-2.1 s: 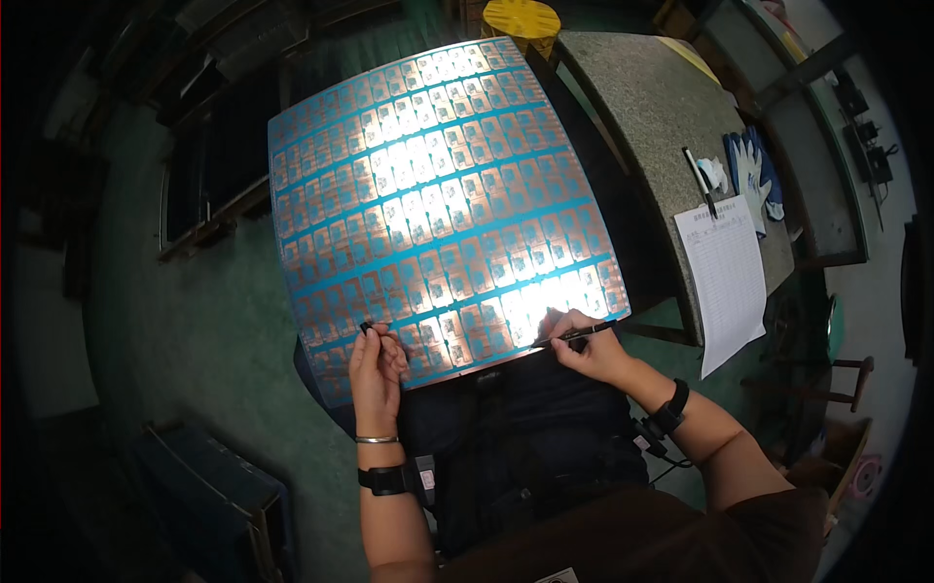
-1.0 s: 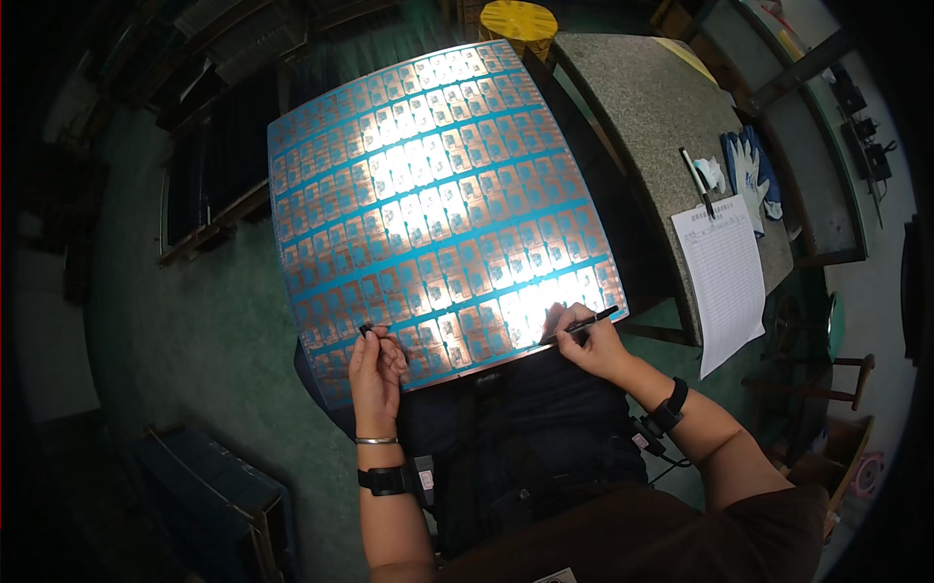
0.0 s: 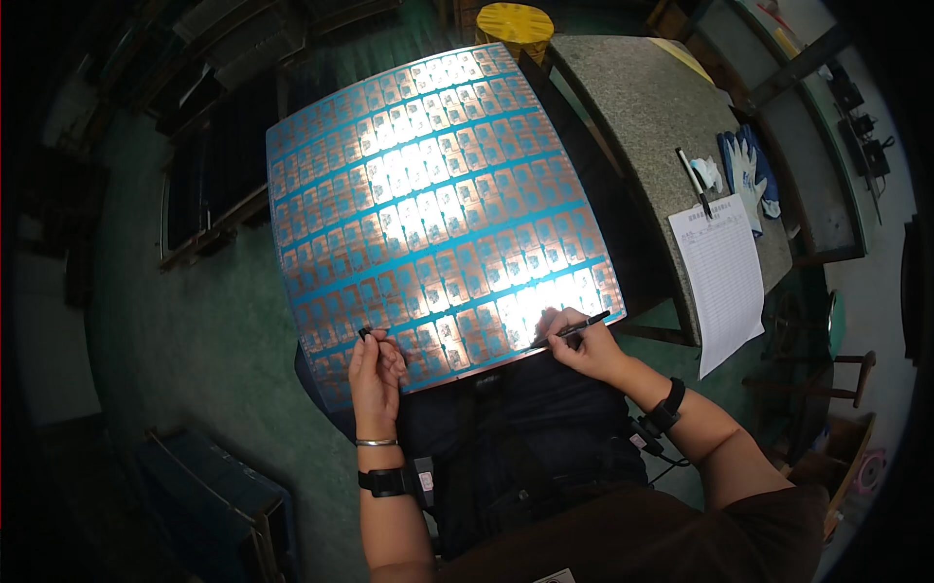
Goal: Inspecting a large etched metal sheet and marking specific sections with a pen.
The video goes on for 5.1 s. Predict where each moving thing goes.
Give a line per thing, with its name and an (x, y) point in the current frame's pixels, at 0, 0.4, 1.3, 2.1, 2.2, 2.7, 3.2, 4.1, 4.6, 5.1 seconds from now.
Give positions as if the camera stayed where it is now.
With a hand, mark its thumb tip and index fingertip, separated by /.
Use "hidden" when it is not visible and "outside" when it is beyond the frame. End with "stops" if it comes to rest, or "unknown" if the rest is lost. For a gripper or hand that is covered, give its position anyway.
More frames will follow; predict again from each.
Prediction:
black marker pen: (574, 329) (575, 327) (601, 351) (582, 308) (577, 306) (548, 317) (622, 249) (692, 234) (707, 201) (705, 173)
small black marker cap: (363, 332) (363, 333) (487, 407) (478, 360) (478, 363) (485, 357) hidden hidden hidden hidden
left hand: (367, 336)/(382, 333) (368, 337)/(382, 334) (490, 419)/(499, 415) (484, 373)/(493, 369) (483, 373)/(492, 368) (493, 366)/(499, 367) (442, 329)/(453, 322) (315, 389)/(315, 389) stops
right hand: (551, 342)/(555, 337) (552, 339)/(556, 333) (576, 365)/(568, 363) (536, 327)/(529, 329) (535, 323)/(527, 327) (517, 335)/(510, 341) (602, 238)/(582, 255) (658, 219)/(659, 190) (681, 193)/(667, 171) (597, 217)/(596, 186)

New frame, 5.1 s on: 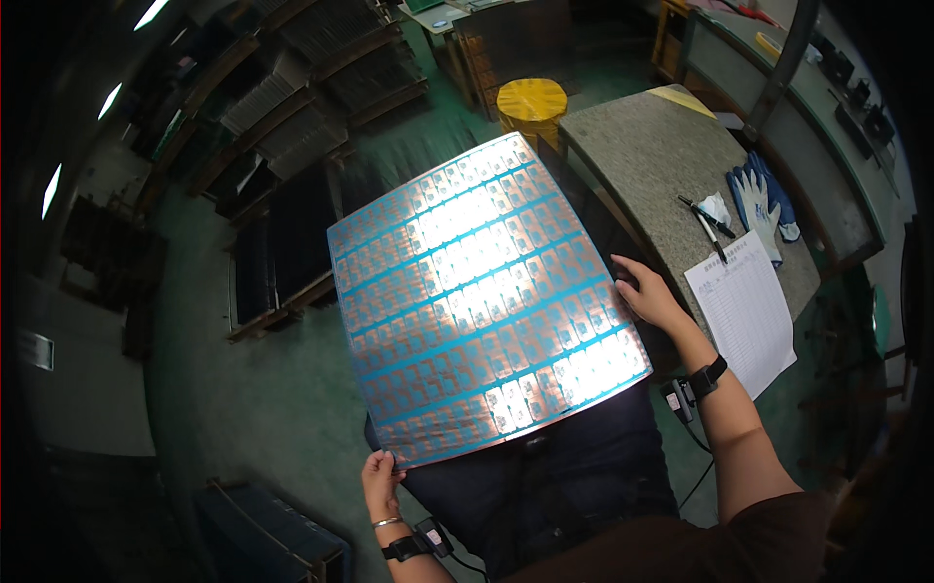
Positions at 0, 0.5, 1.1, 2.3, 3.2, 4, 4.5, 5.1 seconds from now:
blue and copper etched sheet: (479, 299) (464, 301) (409, 249) (407, 298) (427, 325) (424, 313) (475, 380) (527, 308)
left hand: (387, 451)/(388, 452) (353, 458)/(354, 456) (336, 440)/(326, 431) (301, 478)/(309, 482) (307, 484)/(324, 491) (302, 486)/(305, 482) (282, 459)/(276, 452) (339, 420)/(336, 393)
right hand: (621, 285)/(617, 256) (591, 284)/(573, 280) (658, 231)/(638, 220) (675, 267)/(655, 259) (670, 278)/(640, 280) (628, 243)/(617, 240) (696, 146)/(681, 129) (741, 302)/(719, 280)

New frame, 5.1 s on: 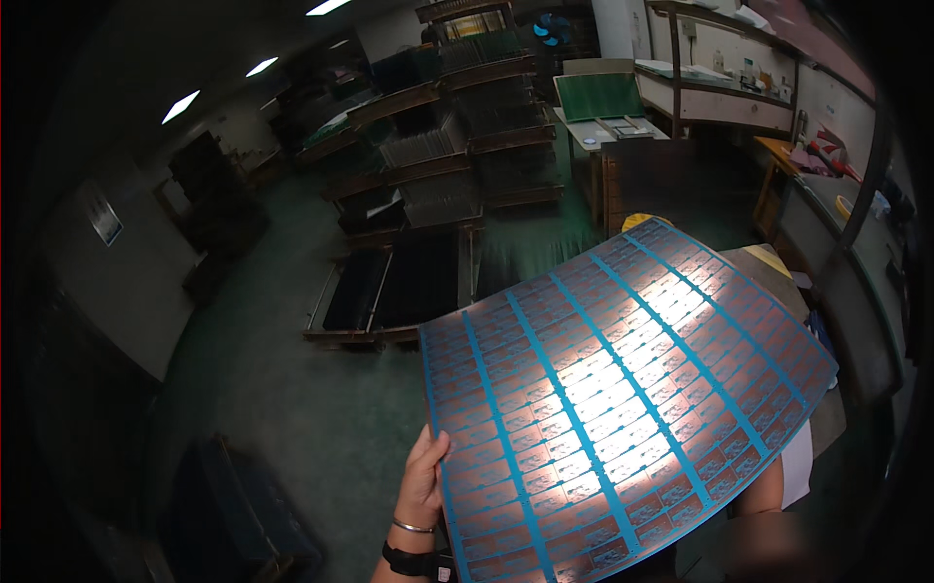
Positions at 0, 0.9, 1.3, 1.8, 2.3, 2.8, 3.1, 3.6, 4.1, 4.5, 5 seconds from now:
blue and copper etched sheet: (613, 401) (664, 257) (644, 262) (550, 325) (547, 328) (556, 323) (555, 323) (546, 335) hidden hidden hidden
blue and copper etched sheet: hidden hidden hidden hidden hidden hidden hidden hidden (502, 336) (411, 311) (509, 369)
left hand: (441, 433)/(445, 412) (523, 409)/(532, 408) (514, 378)/(516, 370) (522, 381)/(526, 368) (521, 383)/(526, 364) (523, 381)/(522, 374) (530, 382)/(522, 385) (531, 389)/(523, 390) (512, 364)/(507, 359) (255, 424)/(268, 411) (347, 447)/(367, 462)
right hand: (774, 425)/(762, 406) (796, 280)/(787, 256) (775, 250)/(766, 224) (579, 331)/(579, 310) (569, 334)/(569, 315) (571, 316)/(573, 284) (569, 315)/(572, 286) (552, 344)/(552, 316) (608, 412)/(601, 384) (600, 402)/(598, 381) (678, 371)/(673, 390)

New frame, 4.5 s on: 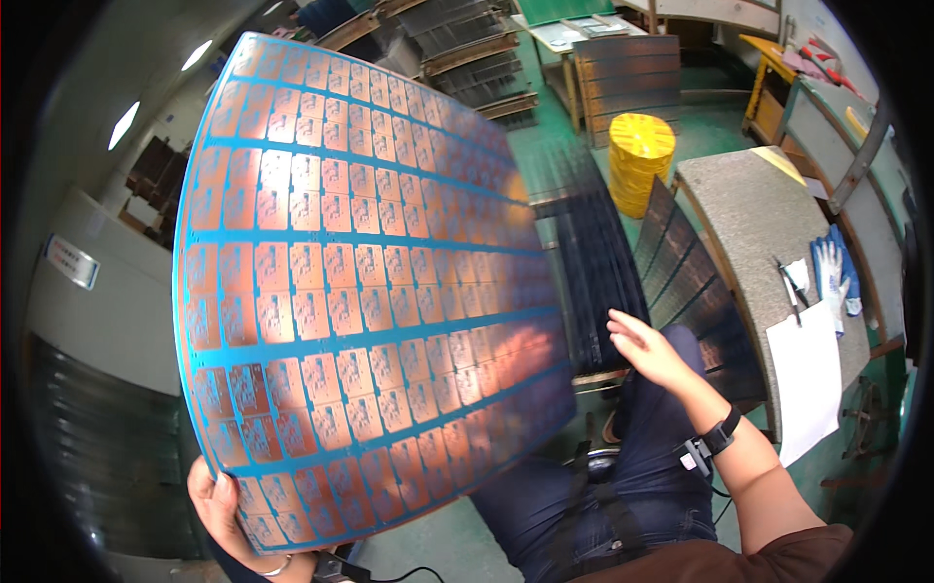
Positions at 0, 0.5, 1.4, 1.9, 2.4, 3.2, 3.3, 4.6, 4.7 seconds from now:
blue and copper etched sheet: (365, 284) (505, 326) (557, 286) (585, 317) (572, 309) (526, 229) (519, 228) (532, 316) (531, 315)
left hand: (223, 475)/(236, 451) (334, 461)/(360, 471) (375, 435)/(398, 444) (355, 451)/(376, 468) (350, 453)/(371, 462) (489, 442)/(473, 410) (483, 443)/(470, 416) (370, 457)/(375, 456) (369, 459)/(374, 458)
right hand: (618, 339)/(611, 312) (701, 295)/(698, 317) (749, 303)/(739, 315) (739, 326)/(712, 304) (727, 334)/(701, 315) (694, 338)/(674, 316) (699, 336)/(679, 316) (779, 297)/(758, 280) (777, 299)/(757, 283)

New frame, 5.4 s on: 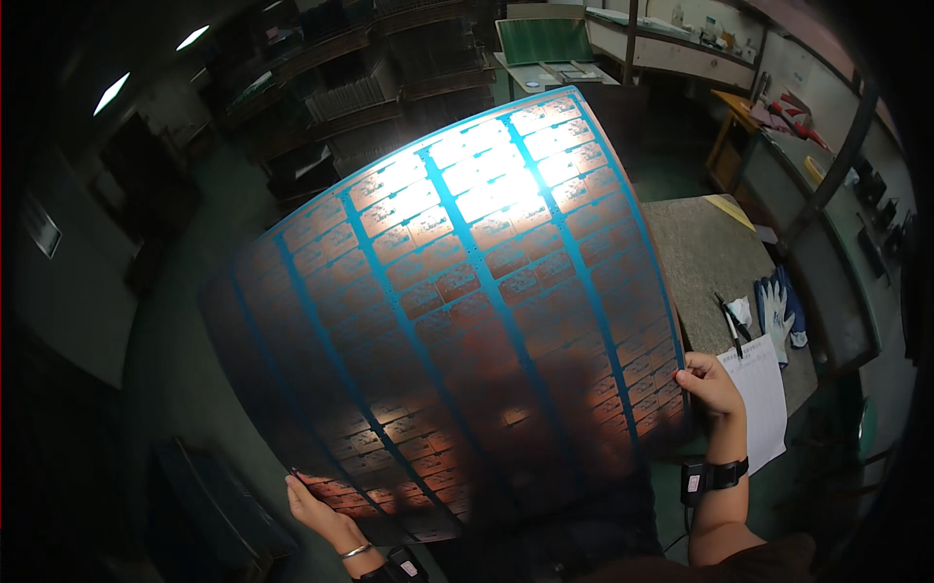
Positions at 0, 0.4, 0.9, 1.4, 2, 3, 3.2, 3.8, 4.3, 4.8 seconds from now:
blue and copper etched sheet: (452, 313) (459, 312) (462, 318) (467, 344) (517, 394) (482, 295) (504, 323) (509, 345) (522, 360) (515, 362)
left hand: (284, 476)/(306, 479) (281, 484)/(301, 475) (293, 485)/(303, 476) (284, 469)/(292, 468) (243, 419)/(254, 402) (431, 448)/(416, 413) (418, 451)/(407, 412) (407, 451)/(404, 421) (422, 449)/(426, 432) (413, 457)/(423, 451)
right hand: (679, 373)/(673, 375) (676, 395)/(666, 393) (676, 406)/(664, 399) (667, 332)/(652, 319) (680, 272)/(671, 268) (627, 380)/(608, 348) (702, 333)/(685, 319) (704, 345)/(687, 338) (694, 355)/(676, 352) (697, 360)/(684, 345)

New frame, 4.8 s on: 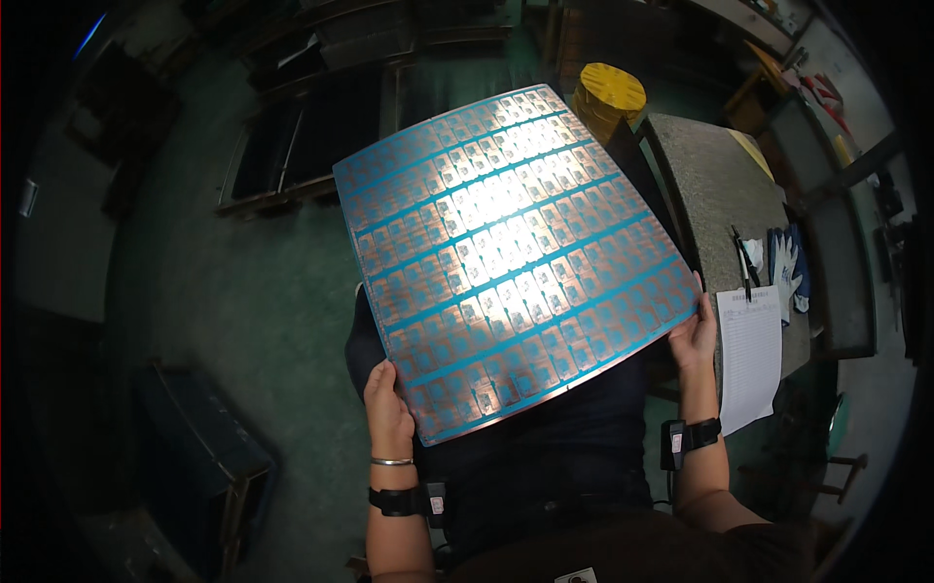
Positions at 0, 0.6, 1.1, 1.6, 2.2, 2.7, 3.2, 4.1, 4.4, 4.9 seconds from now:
blue and copper etched sheet: (508, 258) (501, 244) (492, 228) (477, 242) (478, 259) (472, 259) (481, 261) stops
thin black pointed scraper tool: (743, 268) (743, 268) (743, 268) (743, 268) (743, 268) (743, 268) (763, 255) (629, 367) (621, 380) (615, 379)
left hand: (388, 361)/(400, 354) (343, 366)/(356, 354) (309, 379)/(322, 366) (312, 379)/(324, 366) (340, 375)/(349, 367) (345, 366)/(336, 350) (426, 370)/(436, 360) (446, 339)/(464, 352) (472, 338)/(484, 349) (470, 336)/(482, 346)
right hand: (706, 292)/(694, 272) (717, 293)/(702, 273) (728, 283)/(707, 267) (703, 280)/(685, 265) (675, 284)/(663, 275) (748, 270)/(752, 257) (758, 252)/(758, 253) (616, 362)/(617, 358) (603, 370)/(611, 370) (598, 371)/(606, 368)

